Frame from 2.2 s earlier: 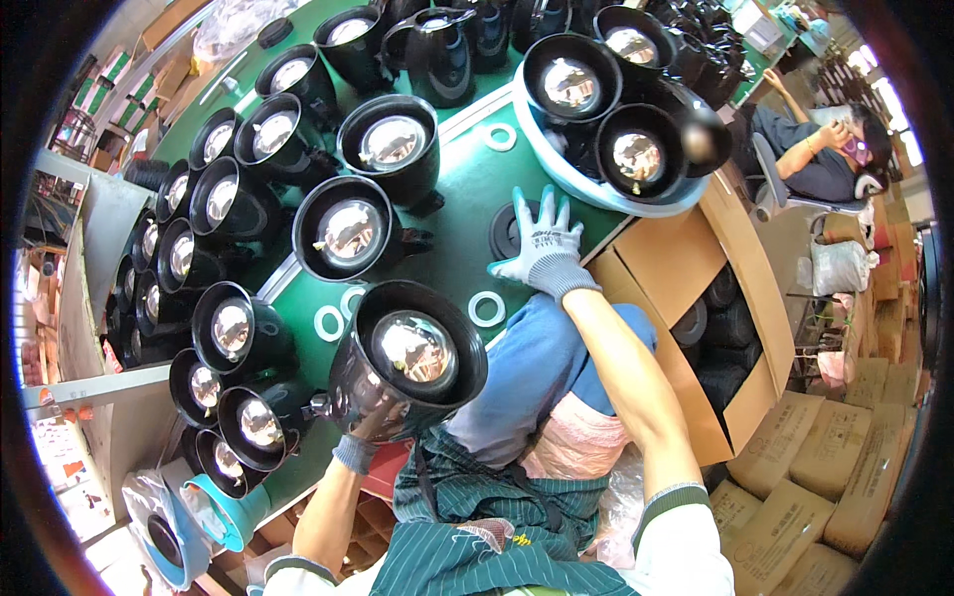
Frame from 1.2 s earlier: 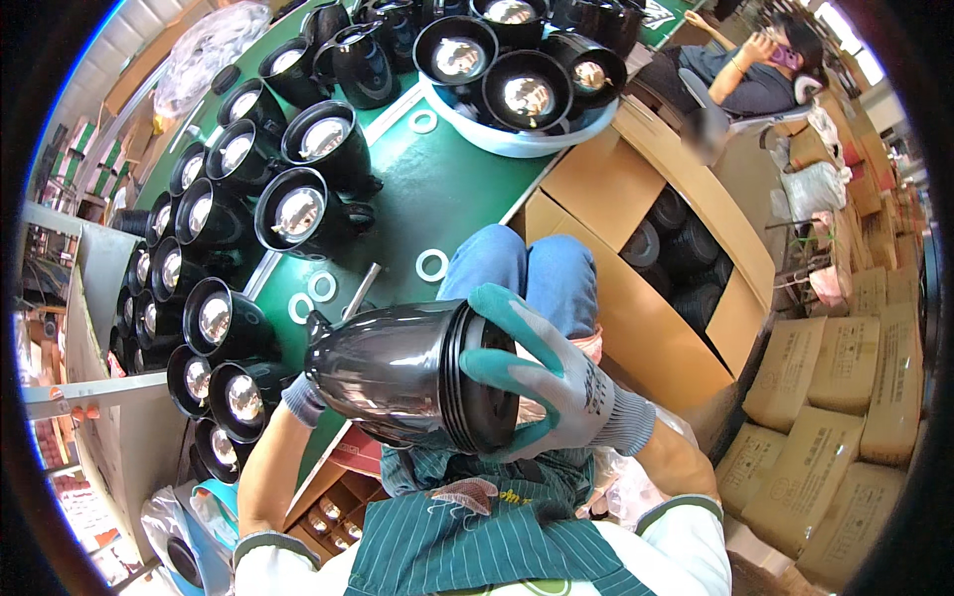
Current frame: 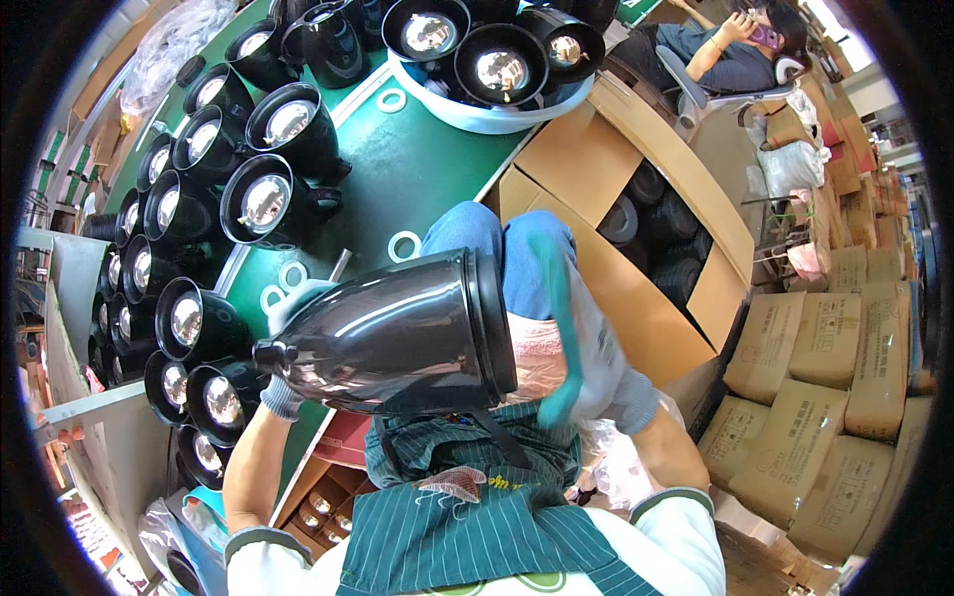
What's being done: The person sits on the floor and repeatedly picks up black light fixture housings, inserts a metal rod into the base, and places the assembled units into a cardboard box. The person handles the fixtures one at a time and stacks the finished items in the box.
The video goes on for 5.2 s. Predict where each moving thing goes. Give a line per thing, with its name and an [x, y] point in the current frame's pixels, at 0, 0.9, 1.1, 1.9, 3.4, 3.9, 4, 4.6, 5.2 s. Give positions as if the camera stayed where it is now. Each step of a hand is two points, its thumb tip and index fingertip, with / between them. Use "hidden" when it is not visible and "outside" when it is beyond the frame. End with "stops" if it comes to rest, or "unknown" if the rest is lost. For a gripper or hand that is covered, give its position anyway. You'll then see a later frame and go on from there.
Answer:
black thermos jug housing: [391, 337] [406, 323] [400, 346] [531, 350] [485, 375] stops
round black base cap: [495, 328] [521, 313] [519, 366] [541, 341] [488, 366] stops
metal T-handle wrench: [338, 270] [338, 270] [338, 270] [338, 270] [487, 317] [499, 327] [500, 327] [492, 316] [465, 303]
left hand: [340, 315]/[342, 293] [331, 297]/[330, 272] [343, 310]/[351, 286] [402, 345]/[387, 301] [493, 357]/[469, 284] [523, 276]/[552, 269] [549, 284]/[569, 272] [488, 349]/[446, 323] [487, 370]/[425, 323]
right hand: [524, 396]/[519, 287] [547, 335]/[502, 263] [513, 457]/[527, 318] [550, 392]/[538, 290] [505, 260]/[478, 251] [540, 477]/[543, 450] [519, 488]/[520, 461] [508, 466]/[450, 449] [545, 258]/[490, 258]

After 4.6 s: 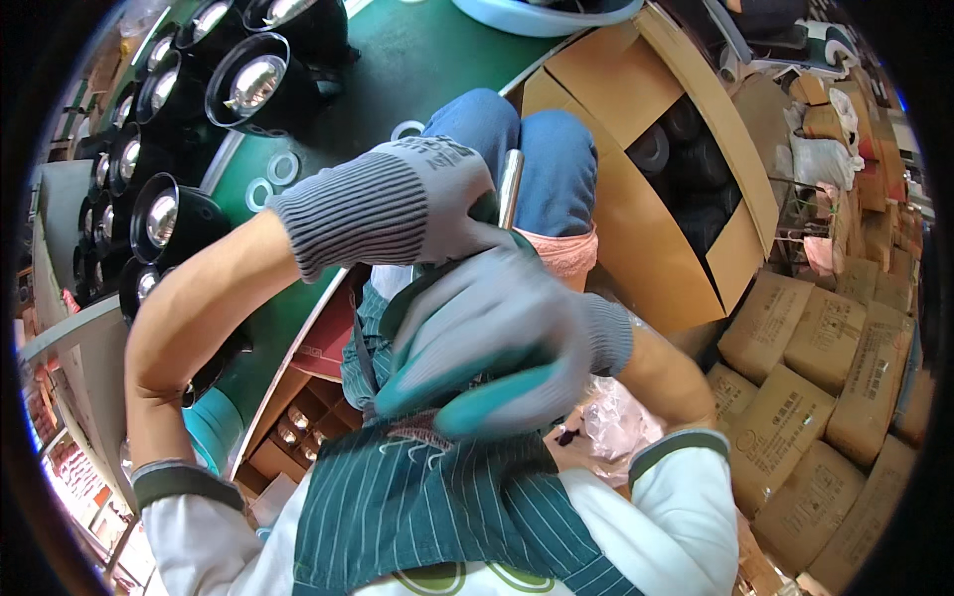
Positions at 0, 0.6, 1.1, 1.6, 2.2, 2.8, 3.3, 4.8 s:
black thermos jug housing: [425, 305] [425, 305] [425, 305] [425, 305] [499, 282] outside outside outside
round black base cap: [491, 274] [491, 274] [491, 274] [491, 274] [512, 270] hidden hidden hidden
metal T-handle wrench: [507, 209] [470, 190] [503, 201] [494, 249] [337, 162] stops
stack of black base caps: hidden hidden hidden hidden hidden hidden [662, 143] [657, 181]
left hand: [496, 248]/[449, 214] [490, 278]/[424, 214] [512, 286]/[454, 214] [446, 291]/[495, 211] [345, 196]/[312, 166] outside outside [657, 178]/[678, 151]
right hand: [508, 397]/[434, 365] [571, 163]/[509, 154] [514, 119]/[505, 147] [627, 265]/[586, 292] [499, 363]/[548, 256] [547, 12]/[473, 8] [695, 229]/[676, 209] [652, 140]/[642, 146]

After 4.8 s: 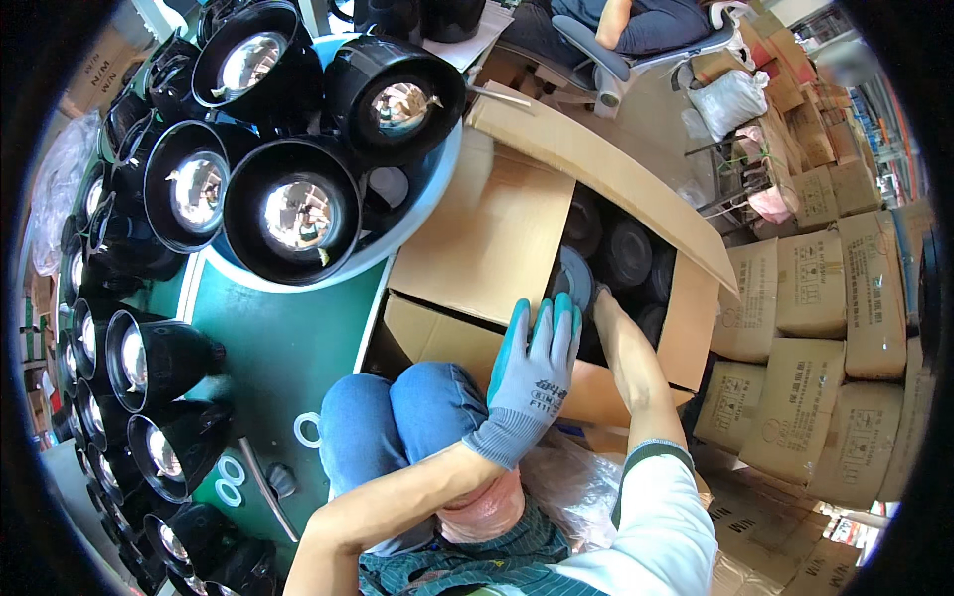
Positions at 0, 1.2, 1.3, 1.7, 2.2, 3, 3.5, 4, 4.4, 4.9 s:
stack of black base caps: [572, 280] [238, 326] [251, 315] [239, 378] [261, 364] [227, 394] [238, 414] stops
black thermos jug housing: [107, 196] [107, 196] [107, 196] [107, 196] [107, 196] hidden outside [340, 559] [317, 574] [332, 522]
round black base cap: hidden [196, 310] [212, 304] [205, 385] [242, 358] [194, 398] stops
left hand: [557, 361]/[571, 312] [233, 434]/[175, 411] [234, 420]/[177, 393] [272, 465]/[233, 433] [78, 265]/[73, 250] unknown
right hand: [549, 242]/[541, 248] [299, 275]/[292, 285] [315, 271]/[318, 285] [262, 465]/[221, 370] [278, 447]/[238, 401] [239, 480]/[183, 408] outside outside outside [226, 443]/[173, 359]

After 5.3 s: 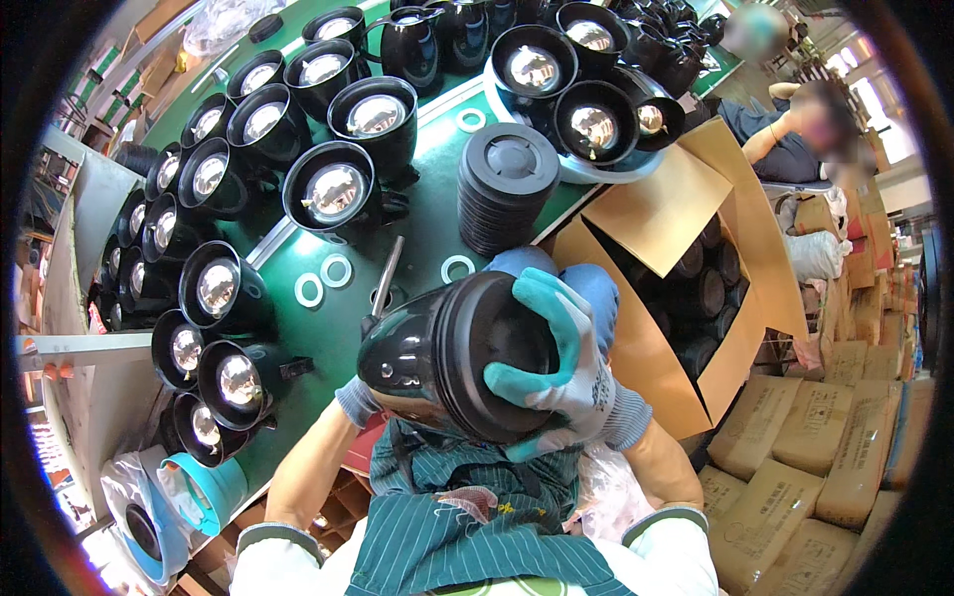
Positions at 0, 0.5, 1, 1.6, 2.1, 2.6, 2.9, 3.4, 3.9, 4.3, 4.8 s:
black thermos jug housing: [425, 358] [510, 347] [516, 371] [498, 371] [452, 434] [478, 381] [512, 392] [517, 383] [599, 392] [612, 405] [565, 397]
round black base cap: [504, 358] [601, 338] [610, 362] [604, 379] [564, 485] [593, 405] [607, 387] [623, 376] [636, 394] [647, 410] [662, 433]
left hand: [426, 386]/[451, 328] [427, 334]/[427, 298] [436, 350]/[427, 309] [425, 335]/[429, 306] [474, 385]/[483, 363] [440, 357]/[440, 316] [446, 363]/[466, 332] [445, 362]/[433, 305] [557, 457]/[627, 348] [564, 467]/[624, 359] [423, 322]/[449, 283]
right hand: [504, 457]/[480, 387] [591, 376]/[578, 318] [611, 340]/[600, 288] [589, 363]/[602, 297] [537, 554]/[537, 498] [593, 461]/[613, 343] [613, 377]/[565, 335] [633, 386]/[600, 318] [615, 361]/[603, 329] [636, 369]/[618, 335] [638, 474]/[675, 363]

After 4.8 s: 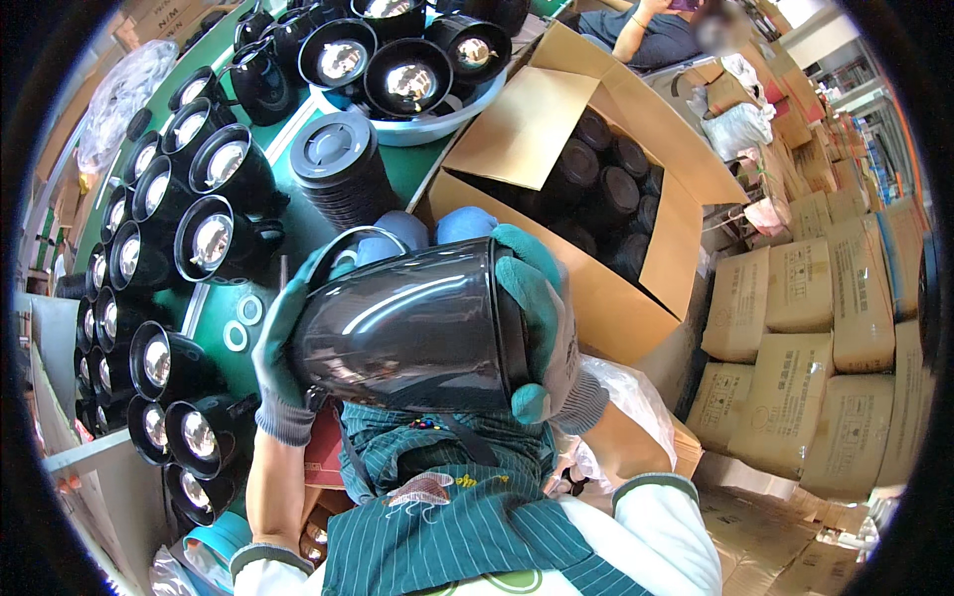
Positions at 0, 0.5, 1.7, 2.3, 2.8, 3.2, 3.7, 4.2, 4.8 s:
metal T-handle wrench: [283, 274] [283, 274] [427, 303] [426, 319] [391, 332] [405, 325] [409, 310] [407, 306] [411, 317]
black thermos jug housing: [405, 328] [491, 318] [422, 369] [424, 383] stops
round black base cap: [513, 328] [556, 274] [427, 354] [420, 363] stops
left hand: [286, 312]/[301, 271] [412, 353]/[379, 304] [403, 353]/[402, 291] [379, 371]/[404, 304] [451, 392]/[383, 290] [422, 352]/[370, 269] [396, 268]/[407, 270] [418, 311]/[394, 311] [438, 269]/[422, 294]
right hand: [526, 388]/[516, 248] [547, 282]/[522, 227] [433, 399]/[448, 309] [494, 352]/[475, 257] [390, 229]/[349, 213] [401, 288]/[401, 263] [522, 425]/[506, 410] [523, 368]/[490, 332] [503, 449]/[500, 431]

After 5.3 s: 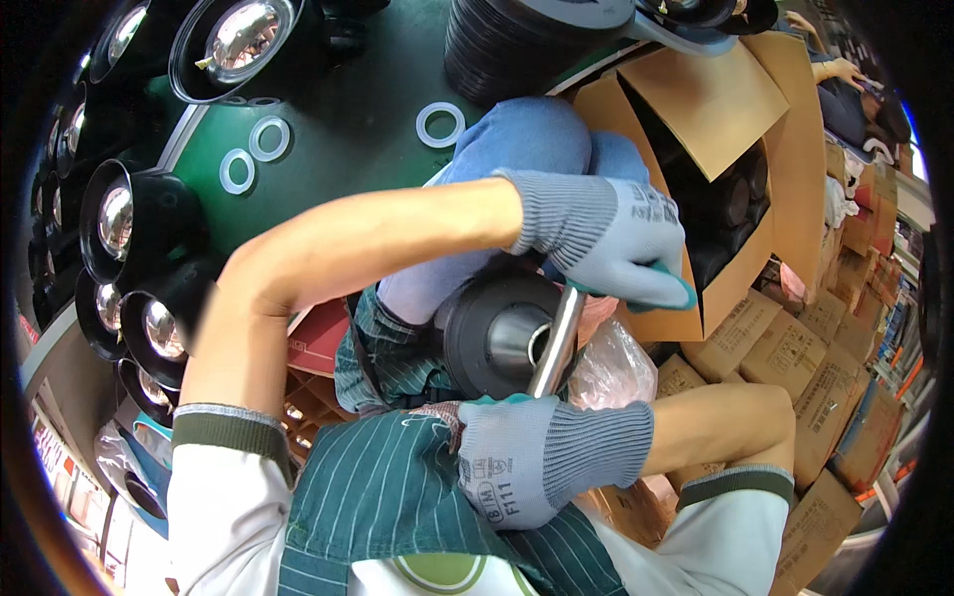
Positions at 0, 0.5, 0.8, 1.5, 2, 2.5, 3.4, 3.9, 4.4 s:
metal T-handle wrench: [555, 343] [597, 349] [640, 454] [509, 249] [545, 302] [606, 334] [220, 346] [254, 349] [254, 349]
black thermos jug housing: [492, 331] [492, 331] [492, 331] [492, 331] [492, 331] [492, 331] [554, 252] [526, 249] [523, 339]
round black base cap: [510, 337] [510, 337] [510, 337] [510, 337] [510, 337] [510, 337] [755, 284] [652, 340] [560, 392]
left hand: [675, 309]/[624, 288] [634, 296]/[616, 205] [585, 370]/[522, 311] [503, 243]/[488, 169] [534, 322]/[497, 229] [559, 335]/[548, 257] [368, 353]/[320, 268] [294, 207]/[320, 117] [524, 437]/[520, 303]
right hand: [476, 492]/[492, 480] [507, 504]/[510, 463] [677, 487]/[625, 479] [578, 117]/[535, 134] [566, 163]/[521, 160] [648, 247]/[620, 214] [712, 419]/[723, 275] [591, 408]/[730, 368] [557, 434]/[632, 362]

